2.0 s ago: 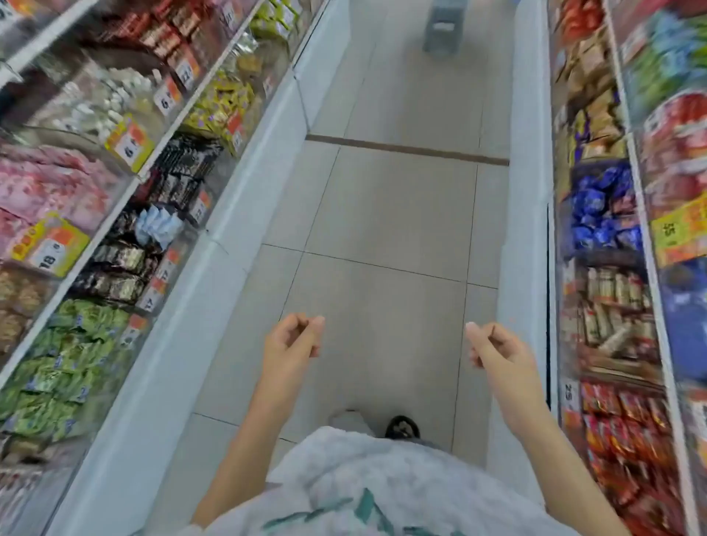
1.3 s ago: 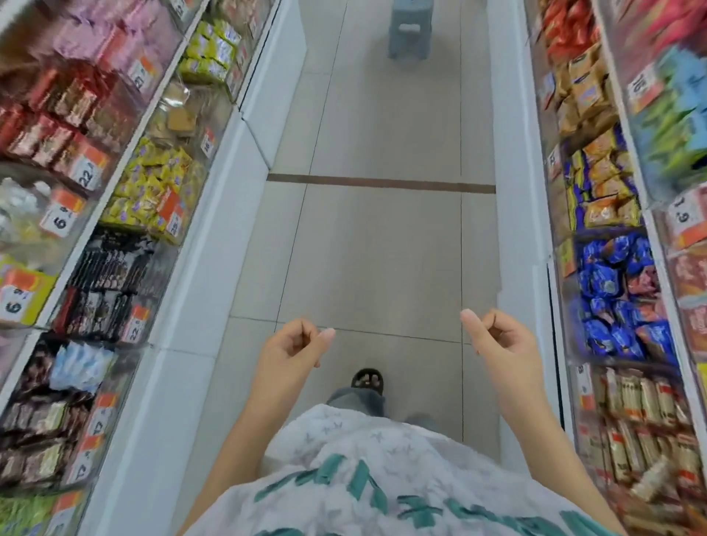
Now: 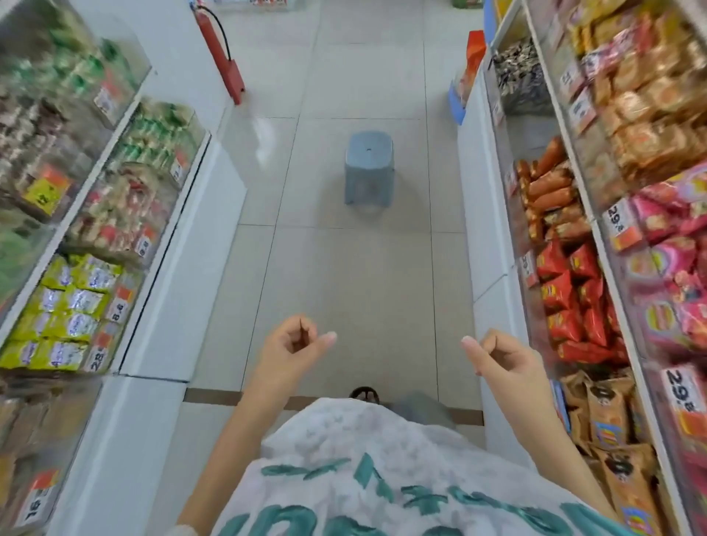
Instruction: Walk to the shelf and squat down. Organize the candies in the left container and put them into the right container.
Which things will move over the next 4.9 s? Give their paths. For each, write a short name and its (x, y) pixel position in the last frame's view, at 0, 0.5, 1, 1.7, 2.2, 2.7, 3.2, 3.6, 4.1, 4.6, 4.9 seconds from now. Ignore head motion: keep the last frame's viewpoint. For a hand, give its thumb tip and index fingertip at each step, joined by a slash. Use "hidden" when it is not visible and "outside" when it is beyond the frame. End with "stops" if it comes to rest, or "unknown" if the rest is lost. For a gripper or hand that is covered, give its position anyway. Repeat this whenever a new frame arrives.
purple wrapped candy: hidden hidden hidden hidden hidden hidden (504, 95) (510, 91) (515, 79) (533, 109) (531, 115)
dark purple and white wrapped candy: hidden hidden hidden hidden hidden hidden (499, 69) (496, 66) (503, 82) (510, 100) (514, 111)
left hand: (336, 334)/(313, 347) (397, 70)/(388, 65) (364, 38)/(354, 32) outside outside (503, 41)/(516, 42) (496, 75)/(507, 73) (496, 70)/(501, 70) (500, 64)/(506, 58) (512, 85)/(523, 79) (507, 68)/(513, 62)
right hand: (463, 338)/(487, 368) (485, 179)/(504, 178) outside/(448, 11) outside (517, 25)/(520, 25) (502, 58)/(510, 56) (496, 70)/(511, 65) (496, 72)/(504, 68) (502, 66)/(509, 54) (519, 84)/(521, 79) (522, 111)/(527, 102)

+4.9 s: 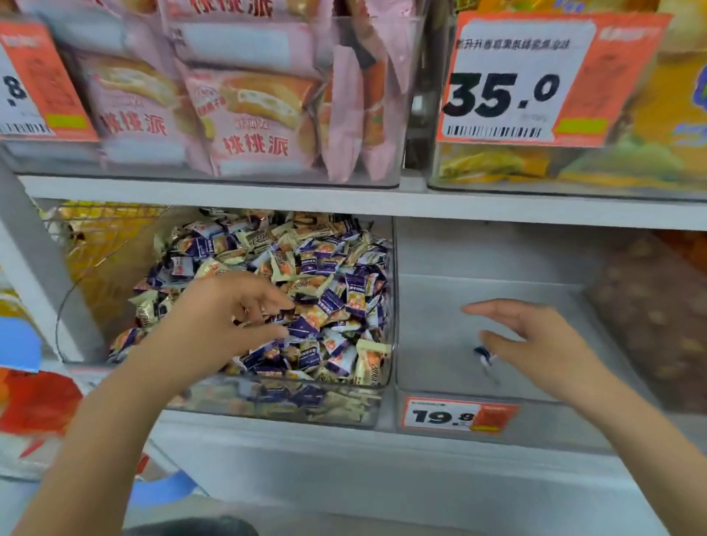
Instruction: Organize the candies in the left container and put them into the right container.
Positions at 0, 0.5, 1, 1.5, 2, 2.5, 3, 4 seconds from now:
purple wrapped candy: (443, 320) (477, 336) stops
dark purple and white wrapped candy: (486, 359) (504, 374) stops
bunch of purple wrapped candies: hidden hidden (298, 321) (303, 305) (443, 266) (433, 369) (433, 369) hidden
purple wrapped candy: hidden hidden (240, 310) (255, 315) (282, 295) (362, 301) (455, 333) (455, 327)
left hand: (290, 332)/(298, 306) (273, 354)/(280, 310) (251, 303)/(253, 294) (257, 316)/(264, 303) (283, 294)/(278, 280) (358, 303)/(358, 285) (265, 293)/(271, 293) (247, 354)/(279, 322)
right hand: (477, 337)/(455, 315) (299, 342)/(271, 304) (266, 342)/(287, 294) (277, 305)/(274, 284) (433, 258)/(430, 248) (397, 312)/(388, 281) (461, 295)/(454, 284) (261, 382)/(259, 334)

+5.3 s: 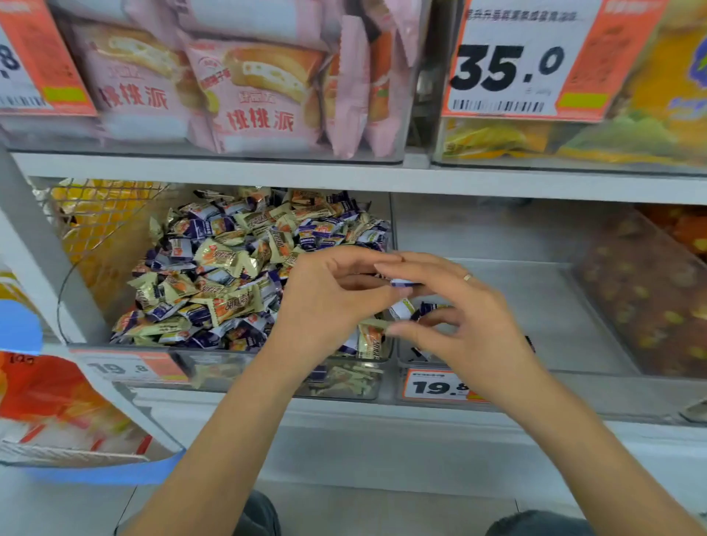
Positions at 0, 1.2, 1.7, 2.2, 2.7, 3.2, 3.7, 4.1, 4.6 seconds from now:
purple wrapped candy: hidden (337, 334) (432, 267) hidden hidden hidden hidden hidden hidden
purple wrapped candy: hidden (282, 305) (299, 292) (382, 284) hidden hidden hidden hidden hidden
bunch of purple wrapped candies: hidden hidden hidden hidden hidden (233, 358) (234, 350) (230, 342) (243, 341)
left hand: (403, 290)/(401, 260) (279, 309)/(281, 297) (303, 291)/(285, 303) (366, 301)/(355, 289) (254, 362)/(256, 341) (218, 371)/(231, 352) (203, 353)/(217, 333) (209, 351)/(222, 312) (216, 346)/(231, 315)
right hand: (383, 330)/(376, 266) (339, 332)/(301, 311) (400, 289)/(397, 255) (397, 291)/(390, 275) (297, 350)/(280, 319) (219, 380)/(256, 319) (208, 365)/(240, 319) (202, 364)/(232, 320) (200, 349)/(235, 325)

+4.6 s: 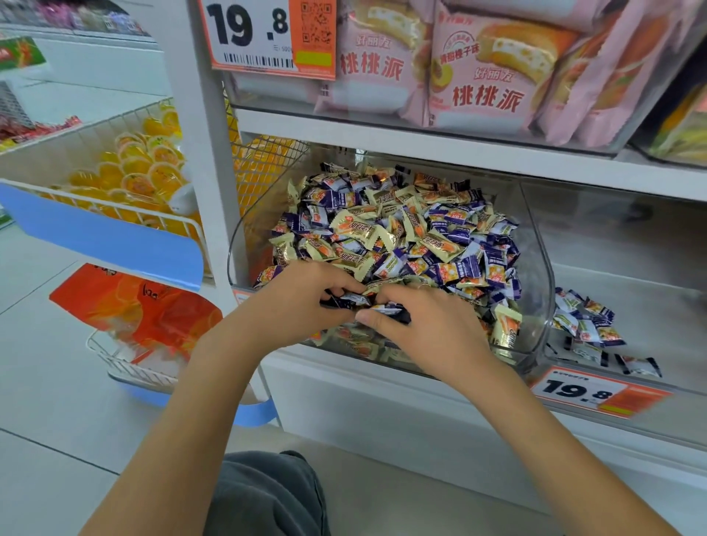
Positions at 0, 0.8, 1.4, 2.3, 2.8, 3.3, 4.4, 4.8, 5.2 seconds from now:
bunch of purple wrapped candies: (381, 309) (661, 271) (643, 305) (618, 324) hidden hidden hidden hidden hidden
purple wrapped candy: (342, 301) (445, 291) (585, 282) hidden hidden hidden hidden hidden hidden
bunch of purple wrapped candies: hidden hidden hidden hidden (449, 269) (515, 234) hidden hidden hidden
bunch of purple wrapped candies: hidden hidden hidden hidden hidden hidden (411, 263) (451, 267) (592, 295)
left hand: (359, 310)/(371, 284) (443, 294)/(455, 277) (578, 284)/(596, 267) (502, 270)/(492, 252) (440, 288)/(429, 254) (447, 287)/(432, 263) (422, 268)/(420, 268) (451, 284)/(430, 250) (454, 313)/(454, 281)
right hand: (356, 310)/(372, 294) (636, 247)/(627, 264) (649, 292)/(622, 299) (637, 296)/(630, 283) (430, 279)/(458, 226) (483, 239)/(481, 227) (428, 306)/(426, 246) (442, 270)/(430, 246) (561, 278)/(545, 260)

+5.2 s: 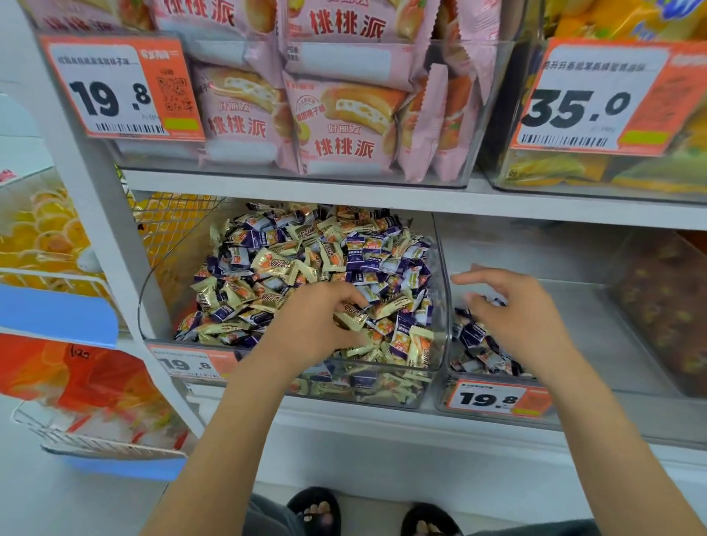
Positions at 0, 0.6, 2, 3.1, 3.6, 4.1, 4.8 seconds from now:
bunch of purple wrapped candies: hidden (355, 311) (511, 299) hidden hidden hidden hidden
purple wrapped candy: hidden hidden hidden hidden (352, 367) (465, 287) hidden
left hand: (370, 339)/(368, 307) (358, 331)/(363, 290) (450, 324)/(441, 280) (328, 356)/(336, 353) (325, 357)/(335, 348) (330, 339)/(336, 333) (333, 321)/(331, 295)
right hand: (462, 293)/(446, 279) (374, 333)/(357, 294) (499, 296)/(491, 283) (366, 367)/(360, 334) (356, 389)/(345, 360) (464, 284)/(464, 278) (332, 290)/(347, 239)

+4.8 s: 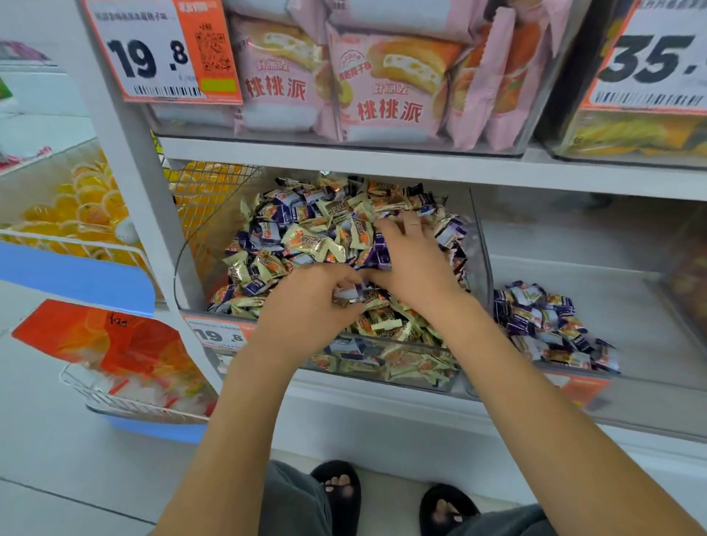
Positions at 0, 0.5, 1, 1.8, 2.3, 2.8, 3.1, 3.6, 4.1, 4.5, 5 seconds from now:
bunch of purple wrapped candies: (376, 254) (449, 235) (533, 300) hidden hidden hidden hidden hidden hidden hidden hidden
bunch of purple wrapped candies: hidden (364, 281) (383, 284) (432, 281) (529, 290) hidden hidden hidden hidden hidden hidden
bunch of purple wrapped candies: hidden hidden hidden hidden hidden (392, 271) (375, 279) (377, 280) (437, 242) (525, 257) hidden
purple wrapped candy: hidden hidden hidden hidden hidden hidden hidden hidden (358, 290) (386, 260) (458, 265)
left hand: (365, 299)/(363, 273) (373, 287)/(366, 261) (404, 312)/(386, 261) (437, 305)/(432, 261) (396, 291)/(397, 258) (388, 299)/(375, 237) (362, 306)/(346, 250) (378, 300)/(358, 265) (368, 297)/(360, 283) (415, 262)/(403, 255) (469, 275)/(475, 243)
right hand: (362, 269)/(379, 216) (433, 210)/(430, 229) (539, 263)/(526, 274) (417, 280)/(414, 247) (535, 261)/(531, 250) (411, 268)/(399, 250) (375, 305)/(376, 246) (369, 294)/(364, 268) (411, 232)/(407, 229) (532, 231)/(512, 235) (462, 278)/(460, 252)

